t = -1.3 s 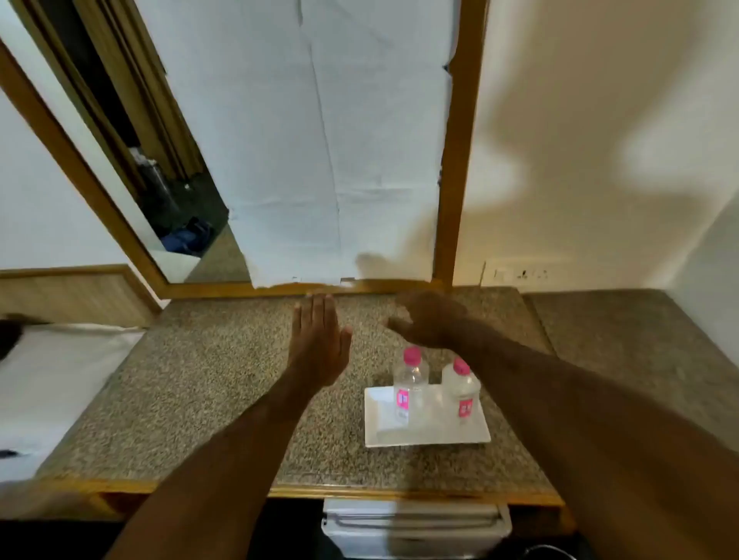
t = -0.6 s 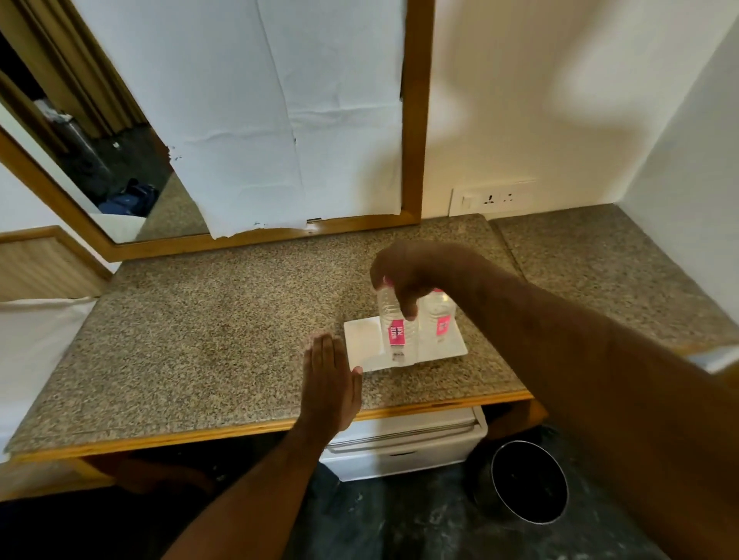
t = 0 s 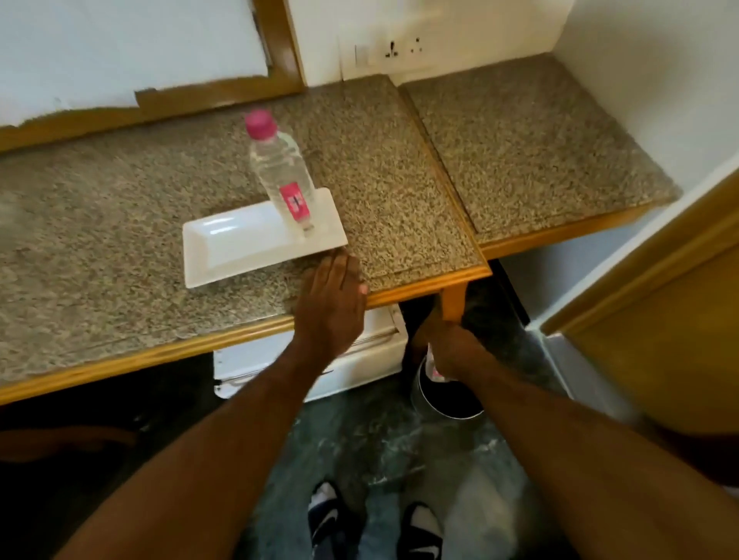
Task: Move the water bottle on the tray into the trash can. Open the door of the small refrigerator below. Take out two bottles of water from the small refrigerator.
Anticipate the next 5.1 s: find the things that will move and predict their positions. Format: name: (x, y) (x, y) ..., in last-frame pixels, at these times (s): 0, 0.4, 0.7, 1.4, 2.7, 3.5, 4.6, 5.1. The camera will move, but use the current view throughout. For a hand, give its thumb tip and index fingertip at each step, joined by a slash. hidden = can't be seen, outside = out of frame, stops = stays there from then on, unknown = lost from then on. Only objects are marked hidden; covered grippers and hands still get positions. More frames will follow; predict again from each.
clear water bottle with pink cap: (436, 363) (435, 379) (449, 381) stops
white mini fridge door: (318, 372) (318, 372) (318, 372) (320, 364) (371, 438) (423, 437) (401, 442) (400, 449)
clear water bottle with pink cap: hidden hidden hidden hidden (340, 382) hidden (330, 448) (285, 505)
clear water bottle with pink cap: hidden hidden hidden hidden (345, 401) (382, 410) (369, 517) outside
left hand: (359, 287)/(351, 264) (359, 282)/(349, 255) (304, 393)/(296, 360) (253, 390)/(246, 379) (293, 444)/(295, 447) (377, 400)/(388, 387) (328, 450)/(321, 440) (283, 498)/(276, 493)
right hand: (434, 352)/(432, 338) (436, 376)/(441, 349) (368, 384)/(369, 372) (280, 381)/(287, 365) (345, 455)/(356, 467) (376, 410)/(390, 402) (392, 496)/(431, 441) (388, 546)/(401, 509)

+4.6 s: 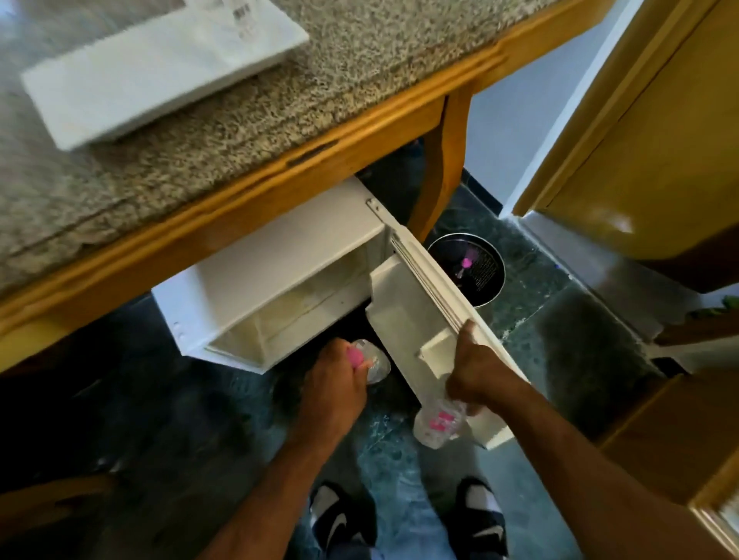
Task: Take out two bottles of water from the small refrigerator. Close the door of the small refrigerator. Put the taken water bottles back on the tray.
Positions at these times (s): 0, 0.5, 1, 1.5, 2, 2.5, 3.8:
white mini fridge door: (445, 329) (441, 343) (369, 342) (335, 343) (308, 319) (288, 337) hidden
clear water bottle with pink cap: (367, 360) (335, 448) (226, 446) (207, 430) (158, 430) (154, 424) outside
clear water bottle with pink cap: (441, 418) (452, 485) (336, 542) (320, 451) (310, 391) (276, 359) outside
left hand: (365, 366)/(352, 359) (330, 442)/(318, 441) (214, 449)/(206, 449) (198, 426)/(188, 427) (152, 424)/(142, 428) (116, 397)/(89, 405) outside
right hand: (458, 387)/(479, 313) (470, 443)/(464, 406) (344, 513)/(343, 463) (325, 450)/(317, 421) (289, 378)/(263, 334) (269, 334)/(254, 326) outside

